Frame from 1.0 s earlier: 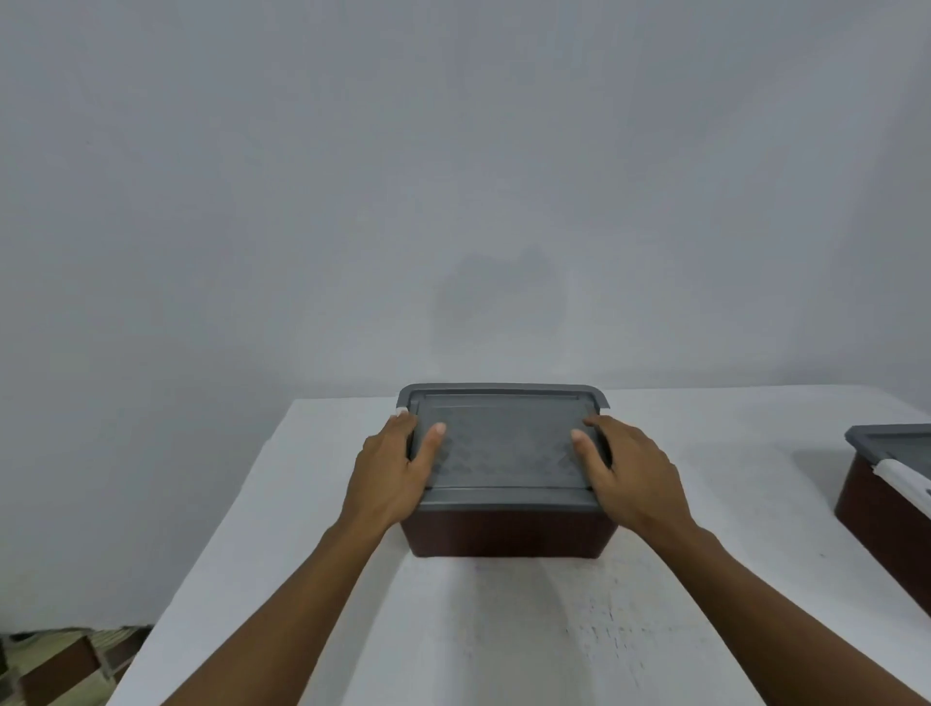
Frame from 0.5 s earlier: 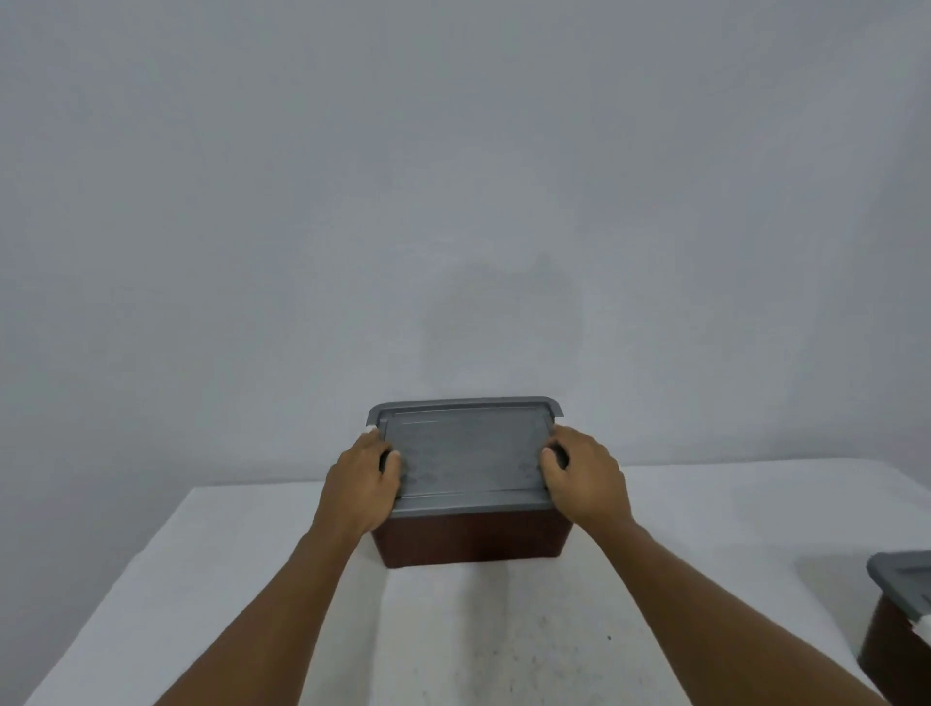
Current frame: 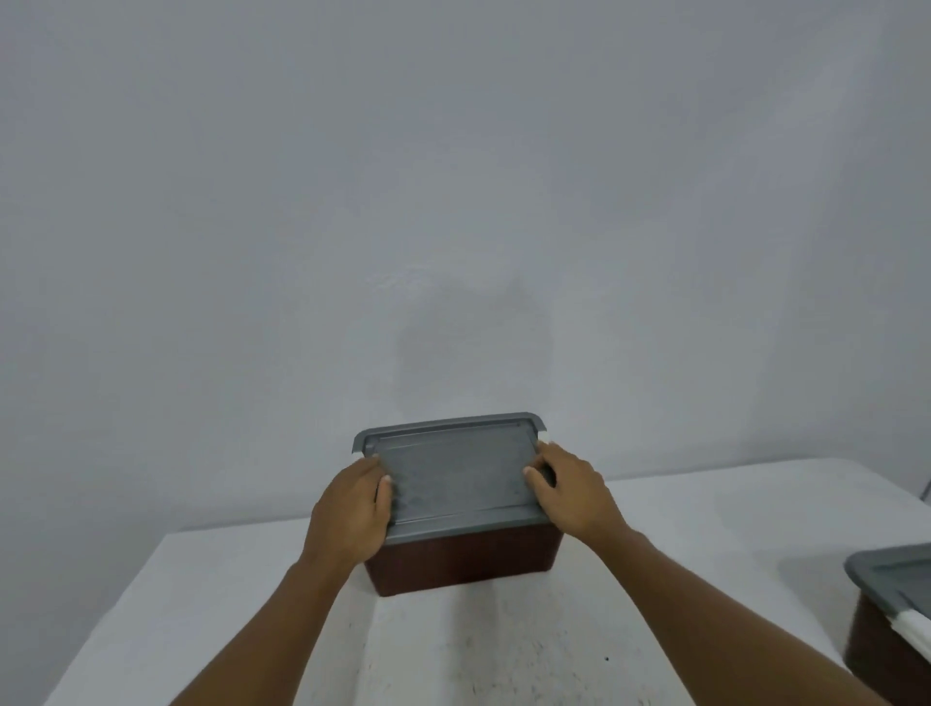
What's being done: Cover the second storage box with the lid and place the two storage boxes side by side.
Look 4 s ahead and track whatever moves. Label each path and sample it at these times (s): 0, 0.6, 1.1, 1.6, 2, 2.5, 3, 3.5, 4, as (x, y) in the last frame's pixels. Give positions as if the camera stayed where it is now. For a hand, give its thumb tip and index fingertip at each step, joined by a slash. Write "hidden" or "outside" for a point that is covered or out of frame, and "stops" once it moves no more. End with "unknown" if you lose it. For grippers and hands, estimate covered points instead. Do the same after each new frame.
brown storage box with gray lid: (455, 499) (445, 500) (445, 500) (445, 500) (445, 500) (445, 500) (445, 500) (457, 497) (473, 505)
brown storage box with gray lid: (896, 620) outside outside (812, 647) (777, 598) (680, 492) (666, 472) (692, 469) (700, 477)
left hand: (385, 472)/(385, 493) (679, 555)/(639, 526) outside/(895, 625) (741, 610)/(708, 607) (733, 571)/(669, 544) (631, 459)/(605, 474) (622, 442)/(597, 456) (531, 484)/(505, 482) (560, 526)/(529, 485)
right hand: (529, 468)/(534, 476) outside outside outside (895, 555)/(884, 563) (753, 454)/(750, 464) (742, 433)/(742, 452) (615, 484)/(611, 479) (642, 533)/(631, 494)

